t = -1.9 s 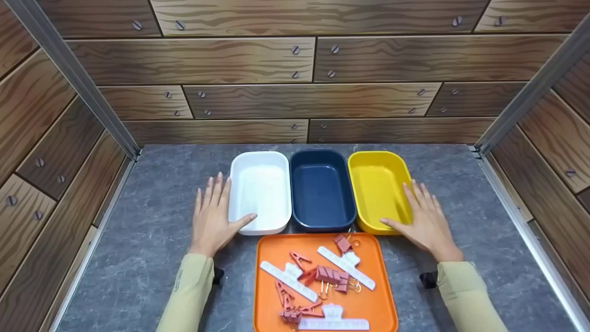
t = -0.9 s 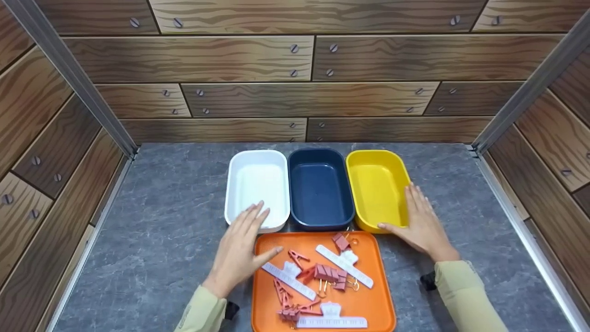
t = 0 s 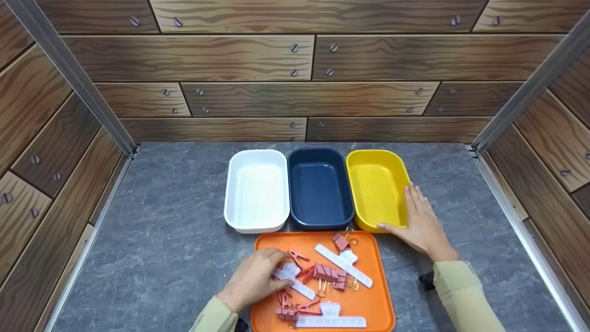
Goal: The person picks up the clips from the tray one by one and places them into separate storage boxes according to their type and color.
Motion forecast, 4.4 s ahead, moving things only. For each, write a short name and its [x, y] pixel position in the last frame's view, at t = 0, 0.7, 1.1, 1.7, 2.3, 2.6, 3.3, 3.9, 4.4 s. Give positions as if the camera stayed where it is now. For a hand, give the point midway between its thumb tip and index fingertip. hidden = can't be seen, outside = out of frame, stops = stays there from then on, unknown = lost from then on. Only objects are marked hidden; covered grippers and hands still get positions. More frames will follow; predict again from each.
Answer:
lavender bag clip: [289, 280] [291, 280] [292, 280] [292, 279] [294, 276] [296, 269] [297, 260] [292, 239] [281, 224]
left hand: [301, 269] [305, 276] [304, 276] [303, 271] [307, 276] [305, 271] [302, 260] [296, 241] [285, 227]

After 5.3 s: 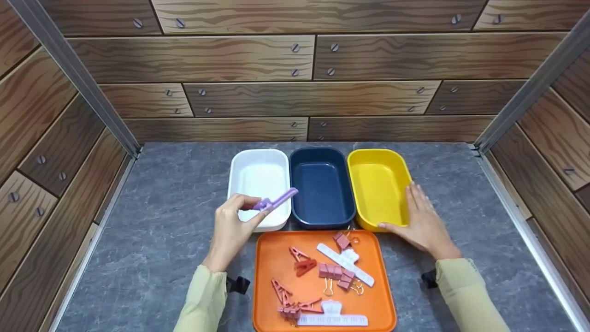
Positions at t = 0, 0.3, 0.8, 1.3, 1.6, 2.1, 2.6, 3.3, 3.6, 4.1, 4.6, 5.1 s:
lavender bag clip: [273, 205] [265, 198] [256, 189] [248, 183] [248, 183] [249, 185] [252, 193] [255, 190] [256, 189] [258, 186] [269, 189] [270, 192]
left hand: [275, 210] [269, 201] [257, 189] [250, 182] [249, 182] [249, 184] [252, 184] [269, 183] [265, 189] [261, 184] [282, 192] [274, 184]

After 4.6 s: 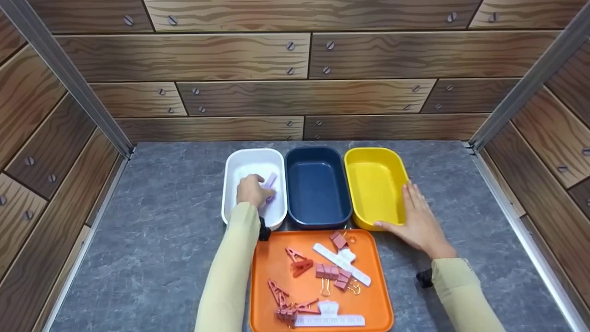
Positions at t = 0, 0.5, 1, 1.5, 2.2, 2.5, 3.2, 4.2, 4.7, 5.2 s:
left hand: [278, 191] [270, 184] [271, 188] [273, 184] [283, 173] [290, 178] [313, 219] [342, 298] [341, 318] [339, 314]

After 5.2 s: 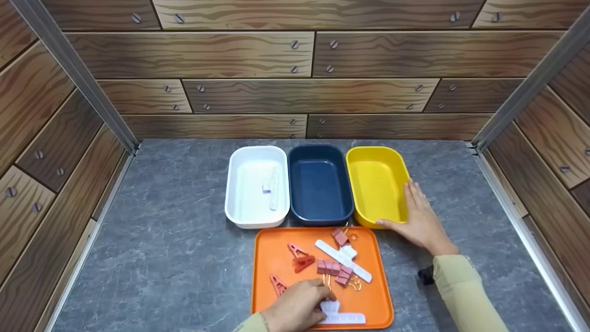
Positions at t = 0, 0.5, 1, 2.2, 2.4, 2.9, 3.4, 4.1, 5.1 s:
lavender bag clip: [331, 316] [331, 316] [332, 304] [325, 263] [315, 251] [291, 224] [267, 198] [255, 182] [253, 194]
left hand: [339, 309] [339, 309] [345, 298] [327, 259] [317, 249] [293, 222] [268, 196] [256, 179] [254, 179]

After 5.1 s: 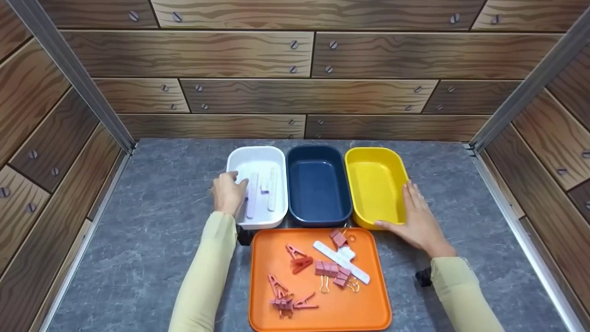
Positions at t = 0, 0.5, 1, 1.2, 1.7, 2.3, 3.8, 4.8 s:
left hand: [252, 180] [262, 176] [275, 180] [284, 184] [304, 196] [333, 218] [367, 266] [365, 269]

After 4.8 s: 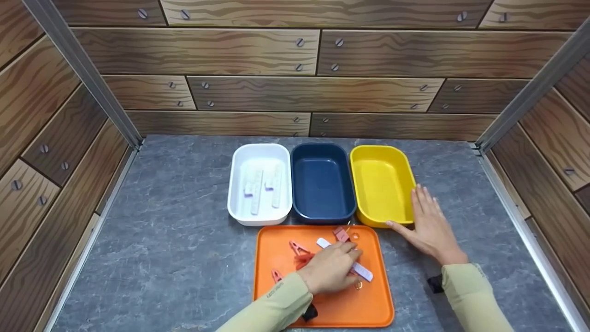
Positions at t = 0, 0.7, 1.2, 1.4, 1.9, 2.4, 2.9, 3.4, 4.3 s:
lavender bag clip: [349, 263] [348, 268] [342, 272] [341, 271] [337, 265] [339, 251] [327, 229] [307, 206] [259, 183]
left hand: [368, 267] [361, 260] [350, 262] [347, 264] [348, 256] [346, 247] [331, 228] [309, 208] [259, 182]

